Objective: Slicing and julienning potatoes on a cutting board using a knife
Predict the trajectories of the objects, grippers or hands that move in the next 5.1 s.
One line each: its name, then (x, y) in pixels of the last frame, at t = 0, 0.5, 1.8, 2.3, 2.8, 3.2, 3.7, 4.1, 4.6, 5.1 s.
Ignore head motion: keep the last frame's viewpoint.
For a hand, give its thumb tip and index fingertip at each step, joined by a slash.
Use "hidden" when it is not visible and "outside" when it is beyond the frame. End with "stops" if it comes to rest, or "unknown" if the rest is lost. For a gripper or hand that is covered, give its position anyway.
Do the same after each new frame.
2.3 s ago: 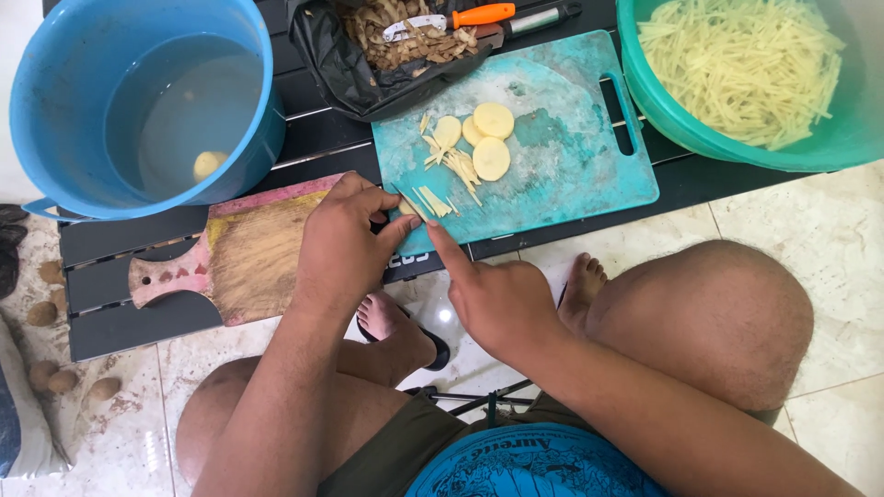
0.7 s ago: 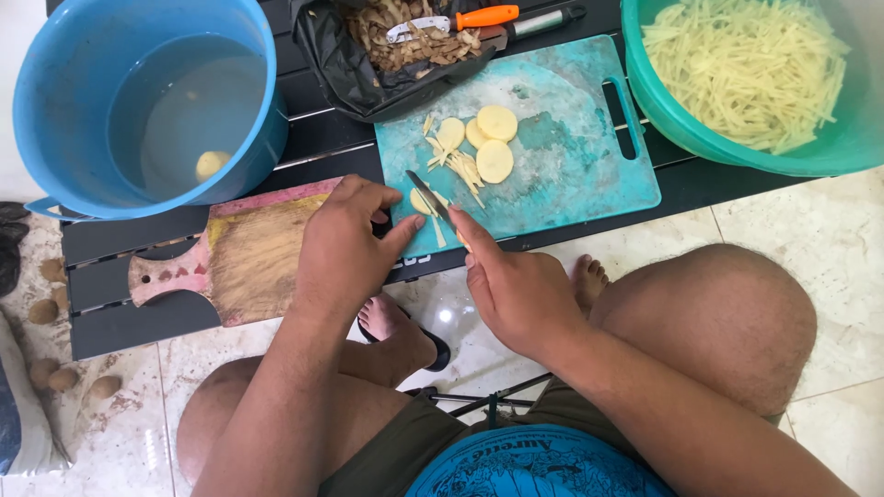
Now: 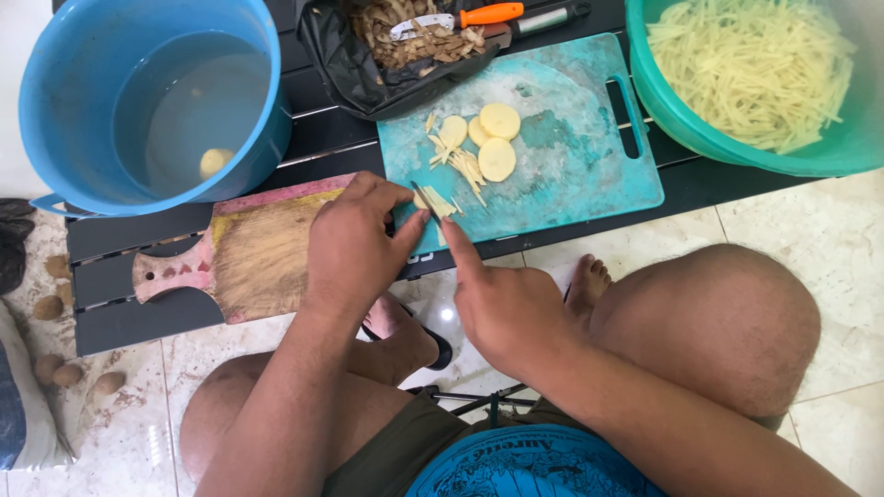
small orange-handled knife: (434, 211) (436, 220) (440, 217) (434, 212) (440, 209) (437, 213) (432, 213) (436, 213) (435, 206) (441, 189)
right hand: (471, 286)/(452, 223) (472, 304)/(454, 235) (481, 292)/(459, 230) (469, 290)/(449, 227) (480, 287)/(456, 223) (478, 289)/(454, 228) (479, 287)/(452, 229) (466, 263)/(447, 208) (478, 280)/(455, 222) (486, 256)/(454, 196)

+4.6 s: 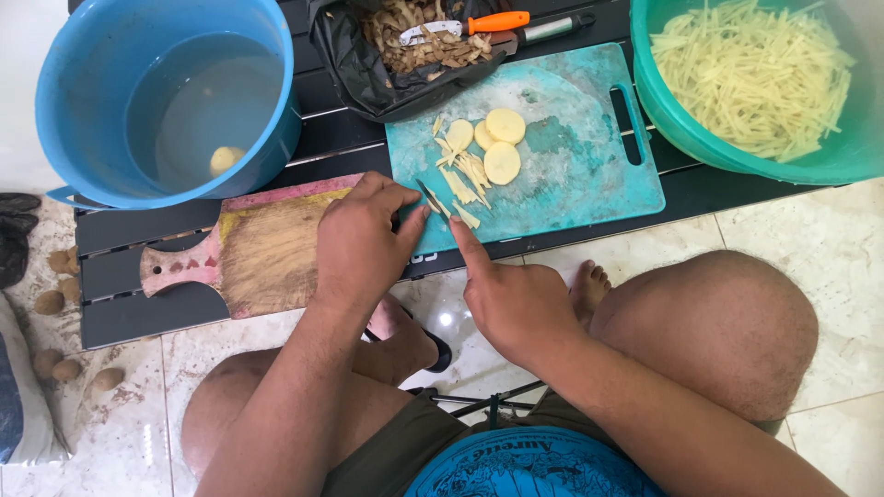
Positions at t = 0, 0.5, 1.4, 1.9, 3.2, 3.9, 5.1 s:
small orange-handled knife: (441, 207) (447, 190) (482, 157) (487, 163) (542, 124) (548, 120) (508, 159)
small round potato slice: (460, 134) (460, 134) (460, 134) (460, 134) (461, 128) (454, 86) (432, 163)
left hand: (422, 213)/(416, 200) (428, 207)/(423, 198) (448, 187)/(430, 173) (470, 184)/(480, 162) (464, 138)/(445, 122) (450, 85)/(469, 66) (429, 160)/(418, 157)
right hand: (481, 281)/(459, 224) (490, 257)/(459, 198) (525, 193)/(500, 156) (518, 197)/(503, 162) (586, 139)/(570, 117) (603, 133)/(575, 110) (571, 212)/(531, 158)

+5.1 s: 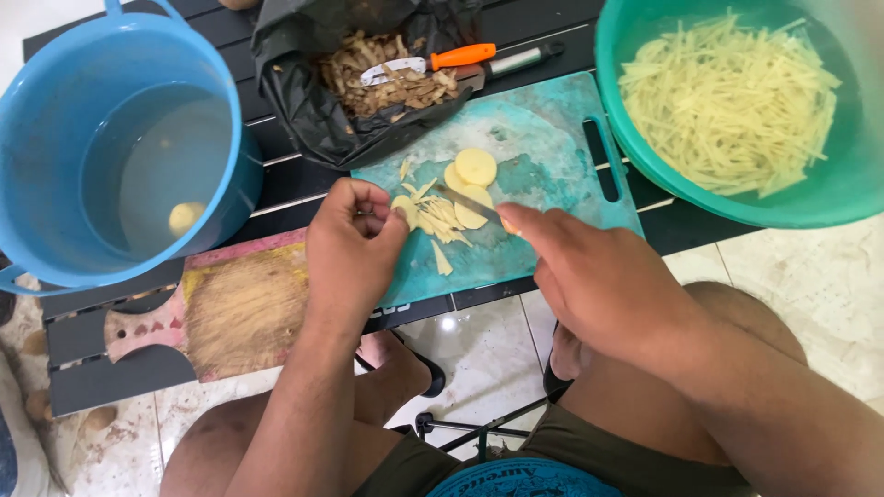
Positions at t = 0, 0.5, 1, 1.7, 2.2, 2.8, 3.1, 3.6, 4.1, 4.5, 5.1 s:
small orange-handled knife: (481, 208) (454, 227) (447, 224) (449, 236) (451, 281) (439, 260) (431, 235) (469, 261) (438, 275) (427, 268) (433, 272)
small round potato slice: (403, 213) (397, 229) (395, 227) (394, 239) (374, 256) (384, 262) (388, 264) (395, 265) (403, 255) stops
left hand: (399, 210)/(388, 209) (391, 241)/(389, 228) (405, 234)/(398, 211) (398, 244)/(383, 236) (372, 251)/(365, 243) (384, 261)/(380, 250) (389, 263)/(380, 254) (396, 287)/(388, 251) (404, 269)/(393, 244) stops
right hand: (550, 263)/(506, 207) (517, 282)/(476, 226) (515, 282)/(473, 224) (522, 293)/(473, 235) (524, 343)/(480, 289) (505, 312)/(460, 268) (489, 292)/(450, 245) (516, 307)/(488, 257) (487, 320)/(459, 284) (479, 324)/(440, 286) (484, 327)/(451, 286)

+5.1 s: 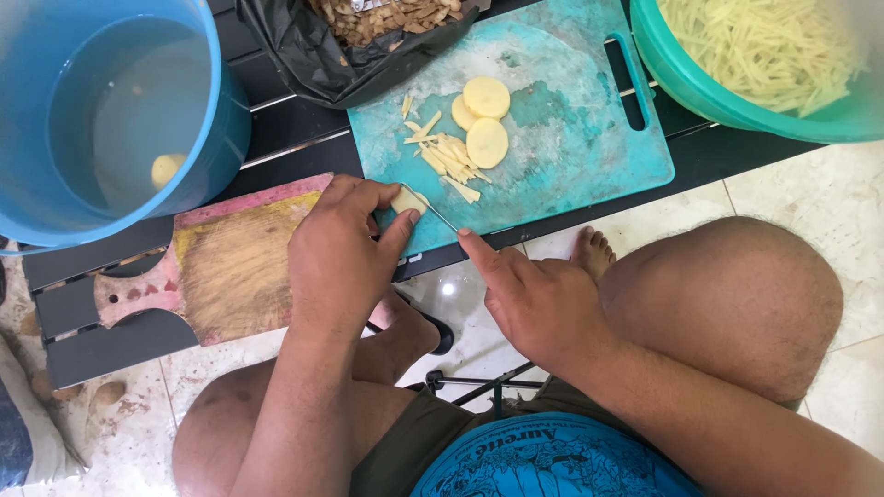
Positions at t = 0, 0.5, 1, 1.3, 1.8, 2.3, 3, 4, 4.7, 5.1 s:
small orange-handled knife: (443, 220) (435, 202) (439, 219) (427, 207) (437, 220) (431, 206) (423, 211) (427, 215) (431, 220) (426, 205)
right hand: (500, 275)/(464, 232) (484, 262)/(455, 218) (491, 277)/(461, 234) (482, 266)/(449, 221) (491, 276)/(460, 232) (483, 268)/(456, 223) (482, 266)/(447, 221) (483, 276)/(451, 232) (485, 282)/(458, 236) (476, 269)/(450, 223)

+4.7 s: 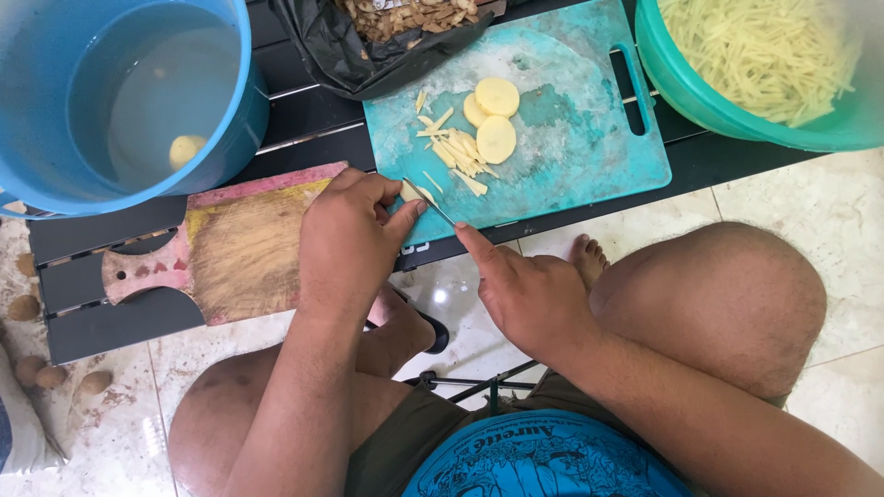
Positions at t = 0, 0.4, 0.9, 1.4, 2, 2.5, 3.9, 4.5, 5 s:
small orange-handled knife: (439, 210) (436, 195) (439, 213) (436, 205) (426, 201) (436, 214) (442, 192) (434, 211) (432, 201)
right hand: (489, 271)/(465, 226) (480, 258)/(458, 212) (491, 271)/(464, 227) (483, 267)/(459, 220) (474, 260)/(448, 213) (484, 274)/(462, 232) (486, 256)/(464, 208) (482, 275)/(455, 229) (479, 264)/(456, 214)

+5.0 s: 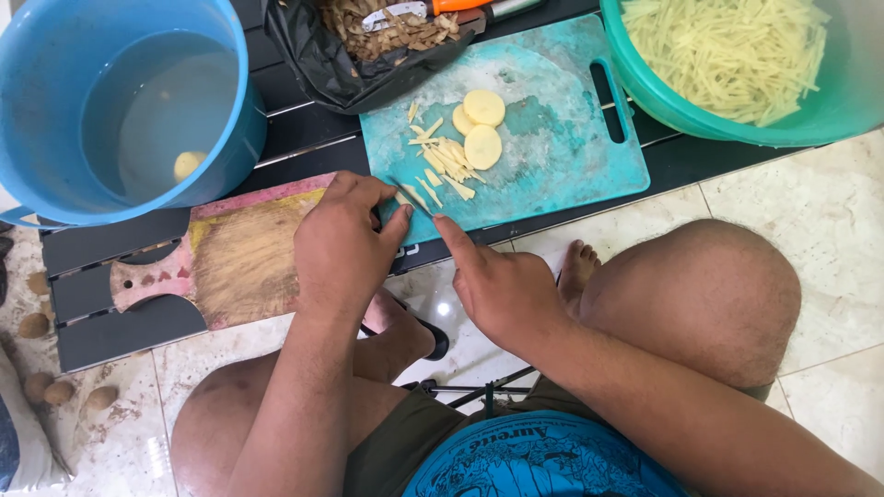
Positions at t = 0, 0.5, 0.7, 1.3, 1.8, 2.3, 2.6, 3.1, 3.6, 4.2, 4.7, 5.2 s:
small orange-handled knife: (420, 206) (426, 217) (424, 216) (425, 213) (415, 207) (423, 215) (420, 213) (422, 213) (419, 216) (438, 201) (476, 172) (474, 178)
left hand: (404, 213)/(391, 195) (404, 212)/(391, 199) (403, 212)/(390, 201) (403, 213)/(390, 200) (403, 210)/(391, 200) (401, 213)/(390, 202) (401, 212)/(391, 201) (402, 211)/(392, 200) (398, 210)/(392, 205) (401, 208)/(396, 201) (418, 187)/(413, 174) (428, 192)/(446, 164)
right hand: (466, 264)/(442, 217) (474, 277)/(450, 233) (473, 273)/(444, 229) (473, 272)/(448, 225) (460, 266)/(435, 221) (474, 273)/(449, 229) (463, 272)/(440, 228) (469, 270)/(445, 225) (467, 274)/(441, 230) (478, 255)/(457, 206) (514, 202)/(483, 165) (520, 199)/(482, 170)

